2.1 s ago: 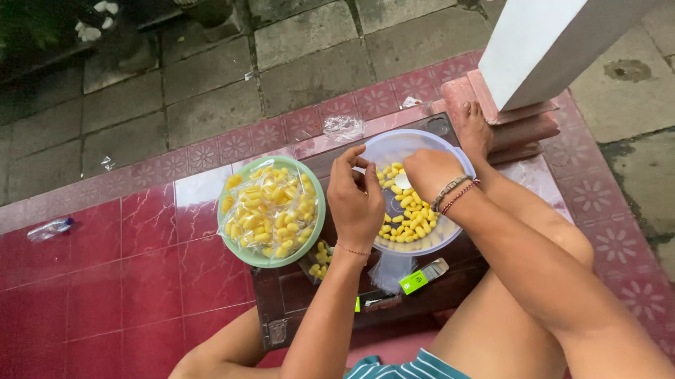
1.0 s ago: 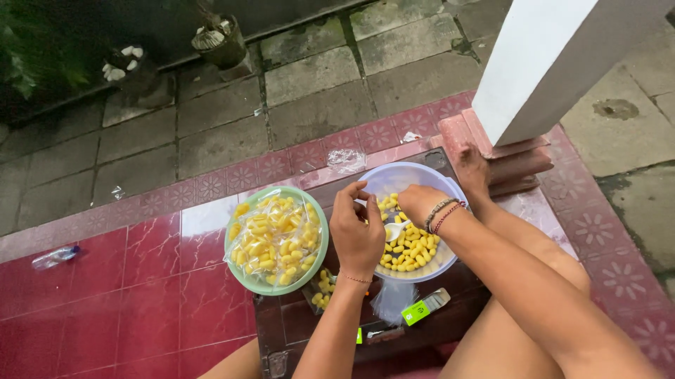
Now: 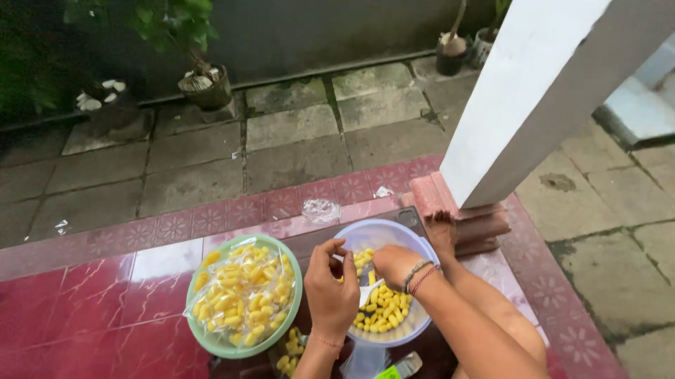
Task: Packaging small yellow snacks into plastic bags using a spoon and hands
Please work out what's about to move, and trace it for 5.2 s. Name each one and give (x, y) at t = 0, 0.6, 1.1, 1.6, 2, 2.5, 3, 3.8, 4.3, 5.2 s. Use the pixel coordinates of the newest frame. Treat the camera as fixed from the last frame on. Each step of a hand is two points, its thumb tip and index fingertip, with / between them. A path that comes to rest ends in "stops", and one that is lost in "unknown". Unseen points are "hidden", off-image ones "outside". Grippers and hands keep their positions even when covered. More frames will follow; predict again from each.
white plastic spoon: (372, 287) (372, 287) (372, 286) (379, 281) (395, 256) (383, 262) (377, 264) (367, 278) (368, 278) (370, 267)
small clear plastic snack bag: (342, 280) hidden hidden (326, 289) (319, 293) (329, 294) (332, 292) (287, 294) (290, 326) (248, 369)
left hand: (347, 255)/(345, 242) (348, 260)/(347, 248) (347, 257)/(346, 245) (341, 285)/(330, 273) (330, 289)/(317, 275) (339, 291)/(328, 280) (338, 289)/(328, 281) (282, 288)/(279, 274) (290, 350)/(278, 344) (240, 372)/(248, 367)
right hand: (395, 276)/(385, 279) (389, 268)/(380, 272) (393, 281)/(378, 282) (400, 274)/(397, 278) (427, 251)/(418, 250) (421, 265)/(409, 257) (408, 277)/(400, 267) (386, 281)/(384, 278) (388, 282)/(380, 276) (387, 276)/(384, 268)

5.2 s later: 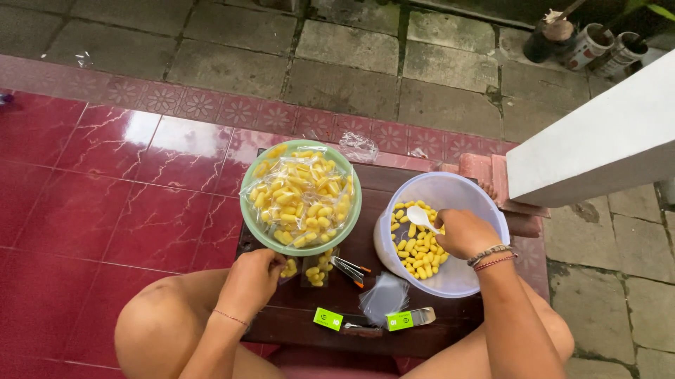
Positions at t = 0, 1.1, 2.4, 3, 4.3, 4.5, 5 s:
white plastic spoon: (426, 221) (422, 230) (410, 221) (410, 222) (483, 197) (499, 195) (502, 204)
small clear plastic snack bag: hidden hidden hidden (388, 292) (442, 192) (448, 198) (448, 200)
left hand: (276, 268)/(283, 266) (285, 279)/(271, 262) (376, 299)/(377, 297) (380, 311)/(372, 317) (457, 191)/(448, 181) (459, 200)/(446, 191) (452, 211)/(438, 200)
right hand: (443, 236)/(438, 227) (442, 243)/(440, 240) (437, 235)/(436, 235) (442, 234)/(438, 236) (523, 207)/(510, 203) (544, 208)/(528, 202) (550, 216)/(537, 209)

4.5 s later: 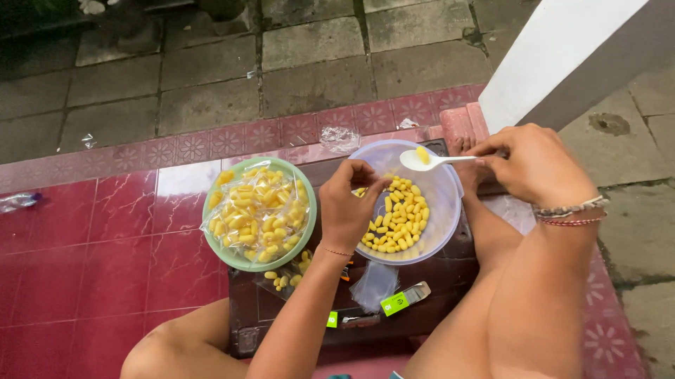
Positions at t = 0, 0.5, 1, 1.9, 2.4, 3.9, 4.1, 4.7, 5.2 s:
white plastic spoon: (439, 160) (443, 168) (439, 173) (412, 174) (445, 156) hidden hidden hidden hidden
small clear plastic snack bag: (377, 182) (387, 181) (391, 182) (388, 190) (379, 184) (374, 188) stops
left hand: (389, 180)/(371, 177) (397, 191)/(376, 185) (401, 197)/(386, 167) (401, 195)/(383, 185) (391, 179)/(373, 153) (400, 181)/(365, 142) (391, 177)/(355, 143) (387, 176)/(368, 157) (387, 176)/(367, 156)
right hand: (485, 159)/(471, 158) (491, 167)/(480, 162) (482, 171)/(471, 169) (432, 172)/(426, 168) (466, 150)/(464, 148) (408, 214)/(409, 207) (413, 214)/(412, 209) (409, 214)/(411, 212) (406, 210)/(407, 212)

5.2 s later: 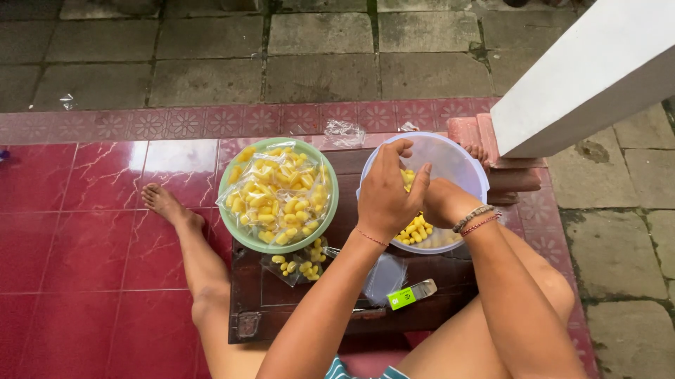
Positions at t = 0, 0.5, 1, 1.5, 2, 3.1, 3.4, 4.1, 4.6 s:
white plastic spoon: hidden hidden (451, 188) (489, 159) (473, 152) (423, 195) (420, 202) (412, 217) (411, 215)
small clear plastic snack bag: (408, 176) (402, 170) (403, 170) (418, 174) (422, 177) (408, 169) stops
left hand: (426, 168)/(409, 146) (419, 159)/(401, 135) (416, 165)/(403, 136) (425, 178)/(419, 157) (435, 182)/(422, 159) (436, 170)/(405, 143) (439, 173)/(409, 146) (443, 173)/(410, 139) (439, 167)/(411, 138)
right hand: (423, 206)/(422, 209) (428, 197)/(423, 197) (482, 183)/(472, 183) (535, 158)/(519, 160) (516, 155)/(503, 148) (441, 198)/(431, 196) (431, 192)/(431, 191) (420, 215)/(424, 208) (426, 215)/(422, 203)

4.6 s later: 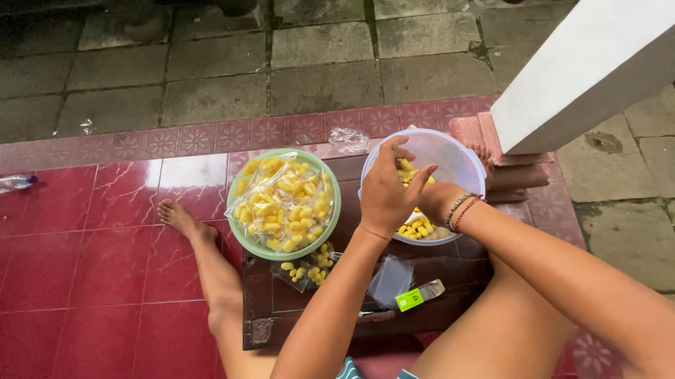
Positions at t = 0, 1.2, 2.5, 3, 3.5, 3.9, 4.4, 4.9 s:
white plastic spoon: (416, 216) (421, 179) (464, 141) (453, 137) (466, 147) hidden hidden hidden
small clear plastic snack bag: (407, 169) (393, 169) (412, 172) (415, 172) (403, 165) stops
left hand: (433, 167)/(404, 141) (417, 156)/(395, 133) (441, 174)/(414, 148) (445, 176)/(418, 147) (417, 160)/(404, 144) (420, 160)/(401, 144) (432, 162)/(403, 141) (434, 164)/(405, 142)
right hand: (430, 215)/(425, 204) (434, 181)/(431, 179) (487, 147)/(487, 138) (488, 144)/(476, 135) (494, 155)/(488, 150) (428, 178)/(431, 181) (426, 178)/(427, 187) (421, 192)/(422, 191)

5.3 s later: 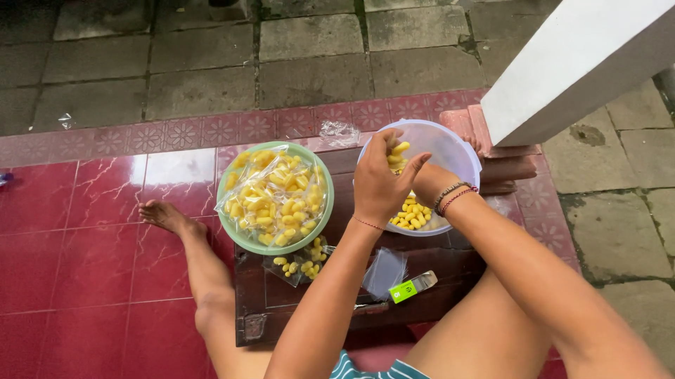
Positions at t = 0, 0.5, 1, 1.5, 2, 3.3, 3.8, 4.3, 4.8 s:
white plastic spoon: hidden hidden hidden (399, 172) (426, 162) (455, 144) (469, 141) (462, 148) (487, 130)
small clear plastic snack bag: (398, 157) (398, 155) (388, 152) (366, 146) (386, 160) (418, 165) stops
left hand: (430, 155)/(400, 134) (430, 156)/(397, 131) (404, 144)/(382, 124) (374, 151)/(362, 129) (401, 158)/(385, 134) (431, 175)/(411, 152) (436, 173)/(408, 150) (439, 179)/(425, 145) (431, 163)/(422, 151)
right hand: (414, 187)/(416, 184) (410, 189)/(414, 182) (411, 182)/(411, 182) (413, 172)/(412, 171) (454, 164)/(451, 162) (475, 150)/(479, 146) (490, 150)/(496, 147) (493, 155)/(491, 147) (516, 144)/(513, 134)

